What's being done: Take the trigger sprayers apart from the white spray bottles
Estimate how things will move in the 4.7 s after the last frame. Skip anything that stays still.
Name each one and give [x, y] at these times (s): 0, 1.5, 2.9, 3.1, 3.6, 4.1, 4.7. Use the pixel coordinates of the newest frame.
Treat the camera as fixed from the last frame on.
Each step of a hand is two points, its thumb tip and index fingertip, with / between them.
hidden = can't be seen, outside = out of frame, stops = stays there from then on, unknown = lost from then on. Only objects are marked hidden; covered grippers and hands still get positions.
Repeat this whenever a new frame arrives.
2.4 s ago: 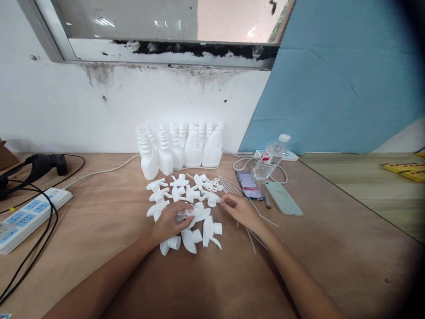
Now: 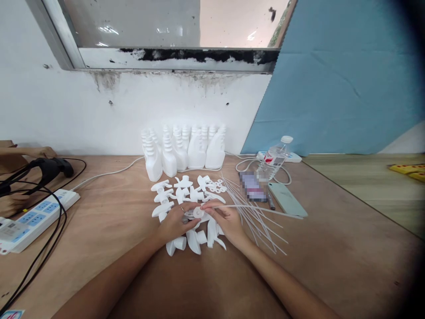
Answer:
white trigger sprayer: [199, 214] [199, 213] [218, 197] [223, 198] [244, 194] [246, 194] [242, 196]
white spray bottle: [153, 161] [153, 161] [152, 161] [151, 163] [153, 165] [156, 166] [167, 168]
thin plastic dip tube: [249, 207] [222, 204] [207, 178] [210, 177] [209, 171] [209, 170] [213, 181]
left hand: [198, 220]/[200, 206] [200, 218]/[198, 210] [156, 176]/[150, 173] [150, 176]/[143, 171] [147, 177]/[141, 169] [147, 177]/[143, 169] [155, 177]/[152, 169]
right hand: [208, 209]/[203, 209] [201, 207]/[201, 214] [221, 199]/[221, 202] [228, 196]/[228, 199] [249, 189]/[250, 191] [251, 188]/[252, 190] [244, 189]/[246, 186]

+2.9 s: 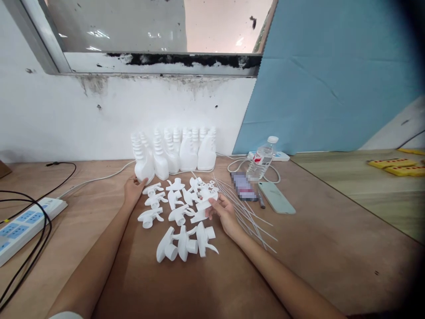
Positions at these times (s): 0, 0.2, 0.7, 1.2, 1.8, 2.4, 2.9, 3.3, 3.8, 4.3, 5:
white trigger sprayer: [209, 198] [213, 199] [233, 194] [235, 194] [231, 196] [227, 187] [230, 152] [257, 148] [246, 163] [225, 173] [192, 170]
white spray bottle: [143, 165] [142, 167] [144, 169] [147, 170] [158, 171] [180, 180] [190, 184] [221, 191] [224, 206] [209, 211] [187, 208]
white trigger sprayer: [205, 237] [205, 237] [205, 237] [205, 237] [205, 237] [205, 237] [205, 237] [205, 237] [196, 238] [167, 236] [167, 236]
white trigger sprayer: [185, 243] [185, 243] [185, 243] [185, 243] [185, 243] [185, 243] [185, 243] [185, 243] [175, 253] [144, 253] [144, 253]
white trigger sprayer: [167, 245] [167, 245] [167, 245] [167, 245] [167, 245] [167, 245] [167, 245] [154, 245] [137, 243] [115, 242] hidden
left hand: [148, 179]/[141, 177] [141, 180]/[134, 175] [137, 181]/[131, 173] [138, 181]/[133, 173] [145, 181]/[142, 173] [162, 192]/[161, 182] [180, 202]/[177, 189] [202, 227]/[197, 201] [200, 252]/[200, 245] [186, 217]/[185, 220] [188, 167]/[191, 162]
right hand: [211, 200]/[212, 203] [217, 197]/[218, 200] [237, 189]/[239, 190] [239, 188]/[240, 190] [233, 189]/[235, 187] [239, 184]/[227, 176] [225, 163]/[224, 147] [248, 163]/[238, 159] [241, 178]/[235, 175] [219, 187]/[218, 180] [196, 180]/[188, 181]

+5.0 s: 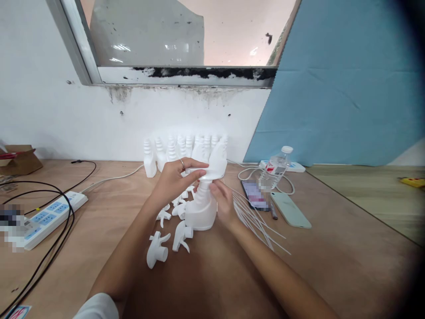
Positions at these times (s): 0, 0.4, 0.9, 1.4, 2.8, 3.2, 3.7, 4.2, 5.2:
white trigger sprayer: [207, 175] [206, 176] [206, 175] [207, 176] [208, 175] [213, 180] [211, 180] [215, 176] [98, 145]
white spray bottle: [201, 209] [200, 209] [199, 208] [201, 208] [202, 208] [208, 212] [206, 215] [210, 211] [104, 171]
left hand: [205, 171]/[206, 167] [205, 172]/[206, 170] [205, 175]/[206, 174] [208, 176]/[209, 175] [199, 163]/[204, 165] [176, 174]/[176, 176] [182, 212]/[182, 204] unknown
right hand: [210, 184]/[202, 185] [209, 185]/[202, 184] [200, 186]/[203, 173] [204, 187]/[206, 172] [204, 186]/[201, 183] [205, 205]/[201, 196] [207, 205]/[200, 195] [208, 200]/[199, 188] [269, 164]/[274, 135]

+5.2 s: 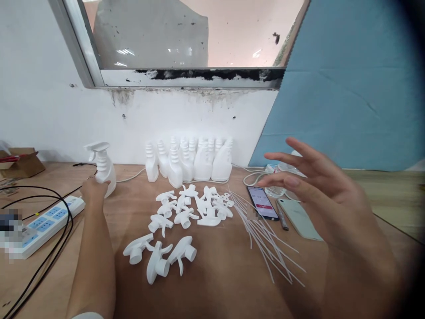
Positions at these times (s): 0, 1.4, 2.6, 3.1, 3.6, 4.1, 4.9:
white trigger sprayer: [98, 149] [81, 150] stops
white trigger sprayer: [182, 251] [182, 251] [201, 242] [201, 237] [201, 238] stops
small white gasket ring: hidden [227, 196] [211, 227] [202, 230] [204, 231] [203, 232] hidden
left hand: [110, 181]/[97, 182] [188, 234]/[189, 221] [209, 247]/[208, 233] [207, 244]/[204, 228] [208, 243]/[203, 230] [207, 245]/[201, 240] [207, 244]/[203, 233]
right hand: [287, 176]/[292, 141] [233, 201]/[225, 201] [212, 228]/[212, 231] [210, 238]/[201, 235] [211, 236]/[203, 233] [208, 240]/[201, 239] [210, 241]/[205, 242]

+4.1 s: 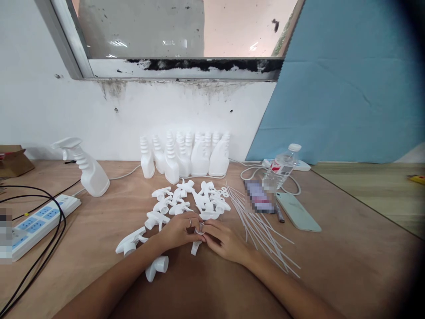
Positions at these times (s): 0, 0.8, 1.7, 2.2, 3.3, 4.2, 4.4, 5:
thin plastic dip tube: hidden hidden hidden [248, 227] [264, 226] [219, 202] [220, 205] [230, 213]
left hand: [204, 240]/[198, 235] [205, 240]/[200, 228] [207, 241]/[204, 234] [206, 236]/[204, 233] [207, 242]/[206, 232] stops
right hand: [206, 236]/[198, 234] [208, 237]/[203, 237] [225, 216]/[218, 214] [241, 208]/[238, 207] [258, 225]/[258, 219] [220, 214]/[217, 225] [222, 210]/[221, 222] [220, 217]/[212, 228]

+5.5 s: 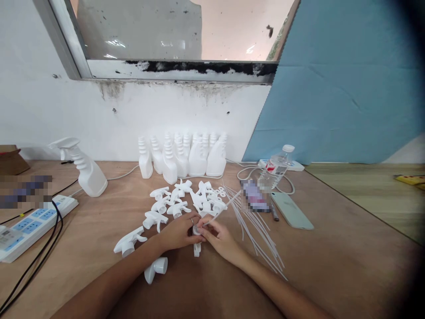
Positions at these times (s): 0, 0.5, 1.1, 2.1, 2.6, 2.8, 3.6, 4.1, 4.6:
thin plastic dip tube: [222, 210] [252, 243] [249, 240] [217, 253] [216, 239] [218, 233] [227, 214] [219, 240] [217, 220]

